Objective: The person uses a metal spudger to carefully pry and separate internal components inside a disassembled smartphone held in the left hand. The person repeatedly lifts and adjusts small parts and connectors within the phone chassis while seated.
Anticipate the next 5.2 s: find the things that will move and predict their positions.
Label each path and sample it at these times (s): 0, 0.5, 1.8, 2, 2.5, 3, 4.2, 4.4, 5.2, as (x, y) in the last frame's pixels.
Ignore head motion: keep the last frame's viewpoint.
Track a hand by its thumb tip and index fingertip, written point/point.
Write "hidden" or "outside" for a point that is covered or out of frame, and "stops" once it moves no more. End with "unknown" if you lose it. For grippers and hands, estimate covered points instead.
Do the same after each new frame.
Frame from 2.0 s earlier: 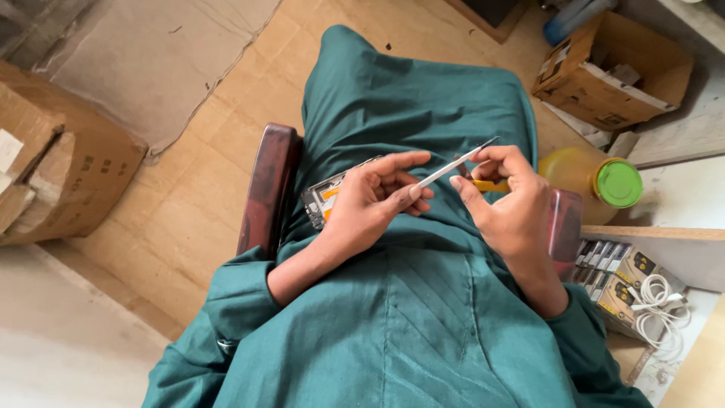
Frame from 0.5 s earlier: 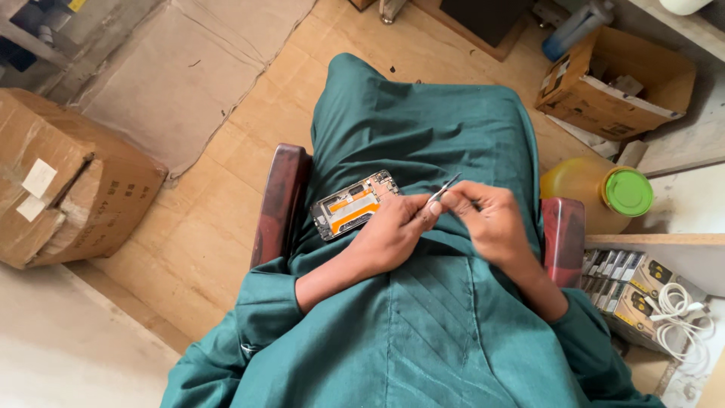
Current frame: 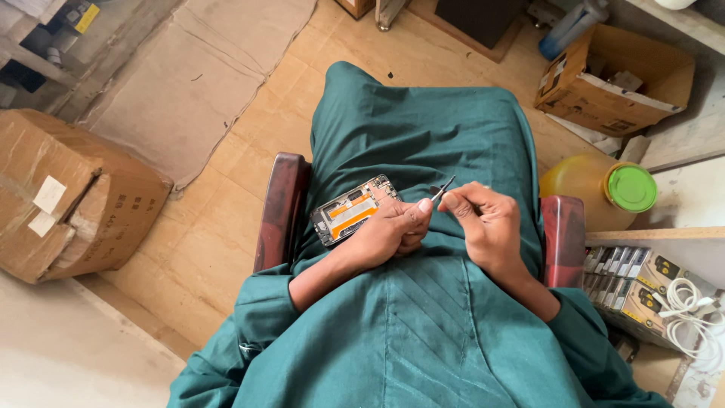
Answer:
metal tweezers: (431, 203) (417, 213) (440, 209) (440, 208) (429, 194) (424, 193) (441, 198) (438, 201) (434, 200)
yellow utility knife: hidden hidden (501, 197) (506, 194) (504, 211) (557, 180) (508, 179) (511, 178) (503, 185)
left hand: (425, 199)/(403, 230) (422, 217)/(398, 246) (434, 217)/(420, 216) (434, 214)/(422, 218) (426, 203)/(413, 204) (412, 195)/(417, 217) (433, 195)/(439, 221) (448, 217)/(436, 225) (438, 209)/(439, 195)
right hand: (447, 195)/(446, 203) (604, 148)/(588, 159) (467, 208)/(467, 187) (465, 202)/(476, 193) (471, 199)/(482, 207) (528, 161)/(524, 157) (472, 184)/(472, 169) (477, 185)/(477, 173) (471, 179)/(466, 178)

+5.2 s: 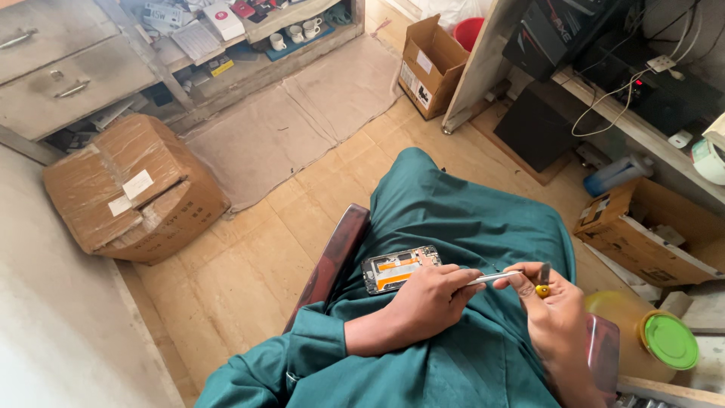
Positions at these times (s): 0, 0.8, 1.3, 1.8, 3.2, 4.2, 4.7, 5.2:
metal tweezers: (476, 281) (484, 283) (483, 288) (479, 280) (467, 282) (475, 270) (534, 264) (512, 271)
yellow utility knife: (543, 287) (548, 291) (557, 297) hidden (597, 262) outside stops
left hand: (482, 287)/(484, 276) (486, 292)/(489, 299) (481, 297)/(478, 296) (481, 286)/(486, 292) (467, 284)/(470, 301) (464, 267)/(471, 298) (425, 267)/(411, 251) (424, 264)/(404, 249)
right hand: (513, 273)/(508, 271) (517, 281)/(513, 276) (525, 287)/(521, 291) (561, 268)/(553, 283) (557, 252)/(553, 268) (486, 278)/(469, 261) (523, 253)/(512, 255) (496, 278)/(498, 265)

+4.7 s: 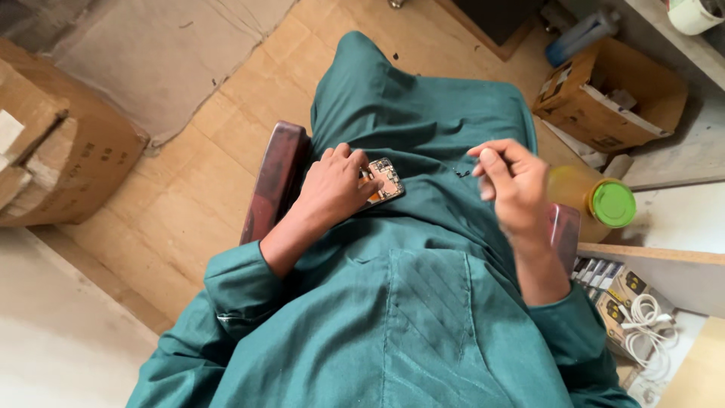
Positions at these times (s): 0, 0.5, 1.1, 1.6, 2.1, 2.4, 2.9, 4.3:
metal tweezers: (498, 162) (474, 169) (502, 141) (517, 147) (574, 133) (656, 114) (522, 147) (511, 135)
disassembled smartphone: (365, 189) (359, 197) (376, 160) (391, 160) (486, 129) (503, 121) (503, 132) (500, 129)
left hand: (382, 183)/(364, 167) (380, 179)/(357, 164) (376, 127)/(379, 135) (352, 100)/(413, 115) outside/(555, 46) outside/(583, 19) (443, 3)/(567, 53) outside/(572, 48)
right hand: (486, 152)/(475, 155) (458, 180)/(460, 165) (487, 135)/(486, 131) (524, 134)/(519, 124) outside (641, 136)/(670, 110) (516, 142)/(524, 125) (505, 134)/(513, 119)

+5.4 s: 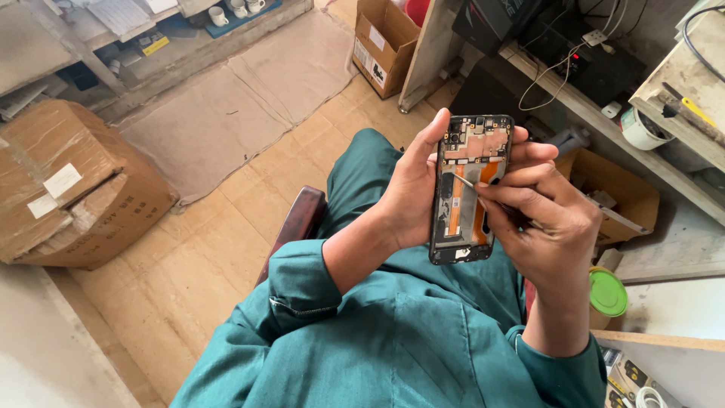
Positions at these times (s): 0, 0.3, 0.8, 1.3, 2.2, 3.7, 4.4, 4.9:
metal tweezers: (485, 194) (486, 195) (485, 198) (485, 199) (484, 191) (486, 195) (528, 193) (493, 340)
right hand: (483, 196)/(486, 183) (486, 199)/(489, 182) (486, 203)/(489, 183) (485, 204)/(488, 189) (484, 193)/(484, 181) (483, 195)/(488, 181) (521, 200)/(518, 199) (476, 395)/(440, 319)

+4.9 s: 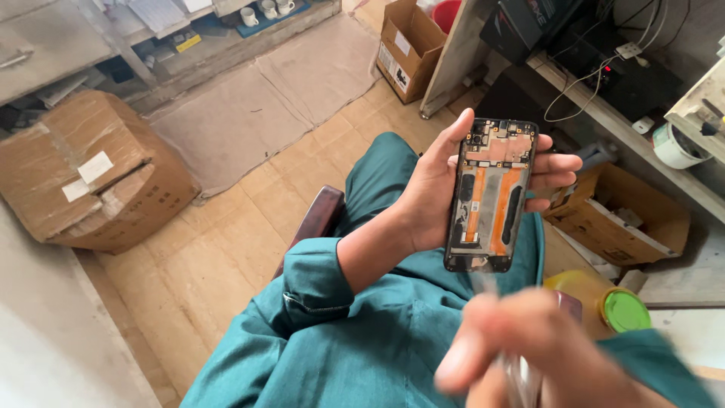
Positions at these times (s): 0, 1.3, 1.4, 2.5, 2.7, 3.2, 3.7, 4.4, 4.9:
metal tweezers: (507, 351) (546, 228) (540, 238) (511, 243) (512, 241) (513, 236) (532, 247) (527, 242) (514, 264)
disassembled smartphone: (491, 195) (478, 189) (478, 188) (487, 197) (488, 198) (485, 195) (487, 199) (486, 200) (470, 225)
left hand: (466, 110)/(541, 148) (447, 99)/(529, 132) (446, 100)/(533, 129) (465, 109)/(559, 145) (466, 111)/(558, 146) (462, 108)/(550, 147) (468, 108)/(557, 148) (471, 112)/(556, 151) (476, 132)/(529, 188)
right hand: (487, 405)/(454, 326) (536, 210)/(532, 196) (511, 205)/(516, 192) (485, 217)/(492, 208) (484, 216)/(492, 209) (486, 210)/(492, 201) (499, 217)/(512, 204) (495, 210)/(506, 205) (479, 225)/(487, 222)

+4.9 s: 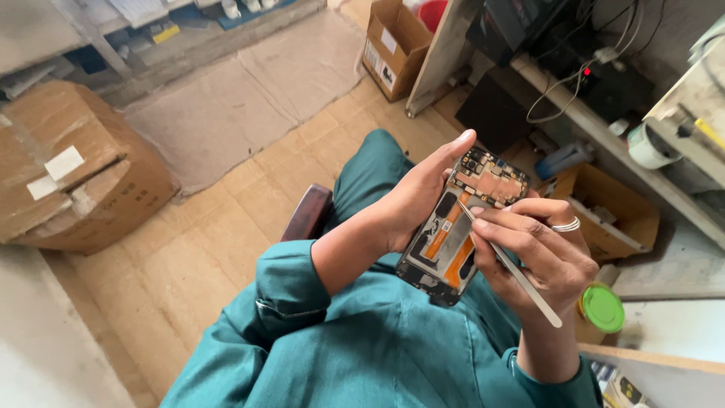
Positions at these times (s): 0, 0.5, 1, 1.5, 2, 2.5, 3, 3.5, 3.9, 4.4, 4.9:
metal tweezers: (507, 263) (487, 315) (484, 315) (483, 314) (481, 309) (482, 310) (477, 308) (470, 298) (471, 295) (475, 298) (464, 308)
disassembled smartphone: (462, 224) (441, 294) (439, 292) (437, 292) (435, 290) (435, 292) (434, 289) (438, 282) (442, 280) (442, 280) (422, 287)
left hand: (468, 132)/(520, 187) (454, 226)/(490, 274) (454, 227)/(489, 281) (452, 228)/(486, 281) (448, 228)/(481, 277) (449, 229)/(479, 276) (448, 225)/(472, 266) (446, 220)/(493, 254) (434, 218)/(473, 245) (431, 221)/(467, 244) (419, 258)/(441, 248)
right hand: (472, 225)/(481, 222) (457, 289)/(461, 279) (457, 288)/(465, 280) (454, 287)/(460, 282) (451, 288)/(460, 280) (453, 287)/(460, 279) (449, 285)/(452, 273) (460, 287)/(464, 278) (458, 293)/(464, 282) (461, 294)/(465, 284) (450, 301)/(453, 295)

